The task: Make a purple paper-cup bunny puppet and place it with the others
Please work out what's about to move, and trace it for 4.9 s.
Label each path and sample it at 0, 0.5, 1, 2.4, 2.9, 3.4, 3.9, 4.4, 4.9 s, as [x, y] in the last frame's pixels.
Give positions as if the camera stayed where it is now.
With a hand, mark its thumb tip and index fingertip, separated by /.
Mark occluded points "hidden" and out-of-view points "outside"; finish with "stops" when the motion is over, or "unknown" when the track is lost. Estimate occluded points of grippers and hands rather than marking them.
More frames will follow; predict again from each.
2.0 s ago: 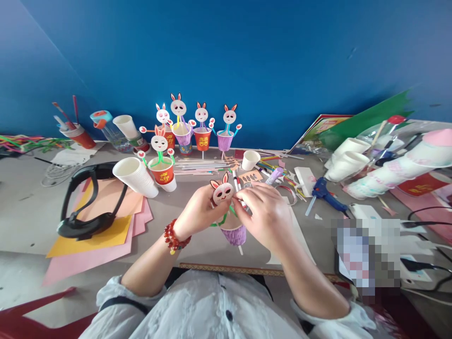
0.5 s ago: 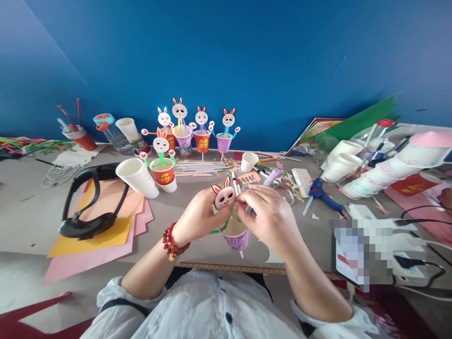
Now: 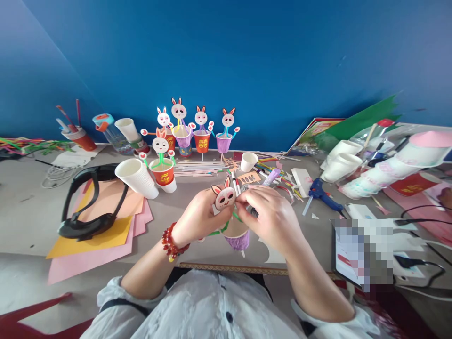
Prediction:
purple paper-cup bunny puppet with green arms: [232, 221] [233, 221] [233, 221] [234, 223] [233, 226] [230, 225] [230, 226] [228, 228] [232, 230]
left hand: [230, 207]/[221, 213] [231, 206]/[221, 214] [231, 208]/[222, 214] [229, 208]/[224, 214] [230, 204]/[229, 205] [227, 203]/[224, 203] [227, 204]/[224, 205] [230, 209]/[227, 211] [234, 210]/[234, 209]
right hand: [240, 201]/[241, 210] [241, 201]/[241, 209] [242, 202]/[240, 210] [242, 201]/[241, 209] [265, 188]/[264, 195] [263, 198]/[264, 203] [255, 221]/[256, 221] [250, 214]/[246, 216] [245, 209]/[246, 215]

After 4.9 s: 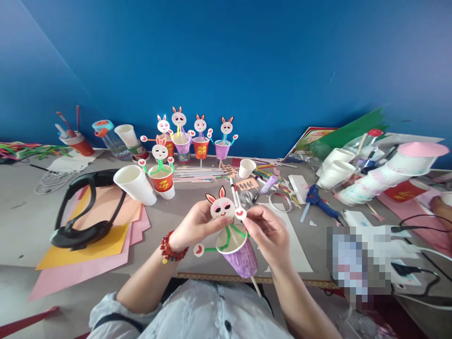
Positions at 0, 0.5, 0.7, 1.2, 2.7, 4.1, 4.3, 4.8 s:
purple paper-cup bunny puppet with green arms: [232, 239] [232, 241] [231, 241] [231, 240] [232, 224] [230, 232] [230, 233] [226, 228]
left hand: [233, 219]/[233, 217] [234, 220]/[234, 217] [234, 221]/[236, 217] [236, 218]/[235, 218] [224, 236]/[227, 205] [215, 209]/[215, 214] [216, 208]/[213, 215] [217, 210]/[217, 217]
right hand: [245, 217]/[245, 223] [244, 217]/[245, 224] [243, 218]/[245, 225] [244, 220]/[246, 225] [247, 203]/[247, 201] [225, 215]/[225, 211] [225, 217]/[224, 205] [223, 217]/[221, 220]

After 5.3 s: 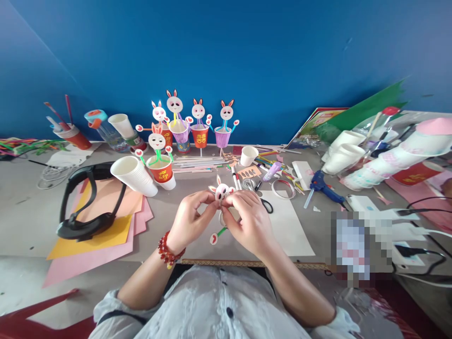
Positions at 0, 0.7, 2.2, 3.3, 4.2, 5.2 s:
purple paper-cup bunny puppet with green arms: [228, 218] [229, 218] [230, 217] [232, 219] [234, 220] [234, 210]
right hand: [227, 206]/[224, 210] [228, 207]/[227, 212] [227, 206]/[226, 210] [231, 209]/[229, 213] [237, 200]/[229, 195] [241, 190]/[239, 188]

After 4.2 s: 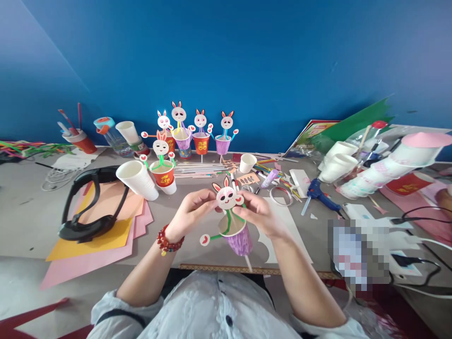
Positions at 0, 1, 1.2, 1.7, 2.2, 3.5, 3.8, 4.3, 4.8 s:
purple paper-cup bunny puppet with green arms: [232, 223] [232, 213] [230, 214] [231, 219] [229, 219] [228, 222] [227, 222] stops
left hand: [220, 200]/[221, 208] [215, 203]/[217, 203] [212, 198]/[215, 197] [208, 202]/[211, 203] [219, 202]/[221, 204] [217, 204]/[218, 208] [219, 204]/[220, 206] [219, 200]/[221, 204] [218, 198]/[221, 202]
right hand: [235, 204]/[228, 200] [239, 195]/[237, 192] [240, 195]/[237, 191] [240, 200]/[238, 196] [234, 202]/[234, 201] [227, 204]/[231, 203] stops

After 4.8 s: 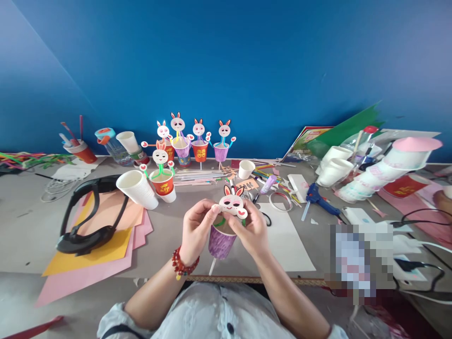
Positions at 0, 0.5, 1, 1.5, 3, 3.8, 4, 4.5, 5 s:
purple paper-cup bunny puppet with green arms: [225, 228] [225, 225] [222, 211] [222, 210] [217, 206] [213, 211] stops
left hand: [217, 207]/[220, 211] [216, 208]/[220, 207] [220, 219]/[219, 202] [220, 217]/[219, 200] [212, 213]/[210, 197] [215, 204]/[217, 200] [216, 206]/[219, 201] stops
right hand: [227, 213]/[228, 209] [227, 210]/[228, 206] [247, 197]/[240, 192] [233, 194]/[231, 194] [235, 206]/[231, 203] [230, 212]/[229, 209] [230, 212]/[230, 209] [228, 215]/[230, 212] [227, 214]/[229, 211]

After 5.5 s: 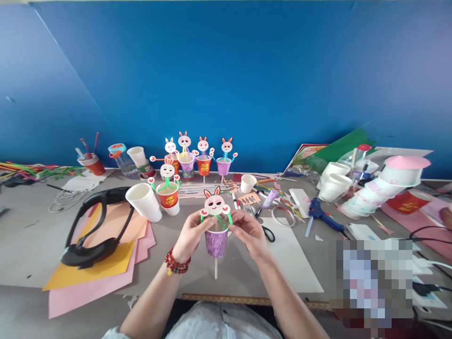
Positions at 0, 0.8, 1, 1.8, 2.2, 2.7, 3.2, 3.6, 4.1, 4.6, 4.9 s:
purple paper-cup bunny puppet with green arms: [216, 226] [221, 218] [215, 213] [218, 214] [216, 213] [223, 221] [225, 221] [225, 220] [226, 220] [220, 216] [222, 215]
left hand: [216, 217]/[218, 212] [220, 232]/[219, 215] [216, 226]/[217, 215] [218, 225]/[220, 216] [215, 225]/[218, 216] [223, 233]/[220, 215] [225, 234]/[221, 215] [225, 233]/[221, 215] [227, 233]/[222, 215] [221, 229]/[218, 213] [205, 217]/[208, 209]
right hand: [231, 226]/[233, 224] [238, 218]/[237, 215] [231, 234]/[226, 225] [216, 248]/[216, 253] [216, 248]/[217, 251] [233, 202]/[230, 198] [223, 200]/[223, 198] [220, 201]/[221, 200] [224, 200]/[224, 199] [225, 227]/[223, 206] [225, 225]/[225, 206]

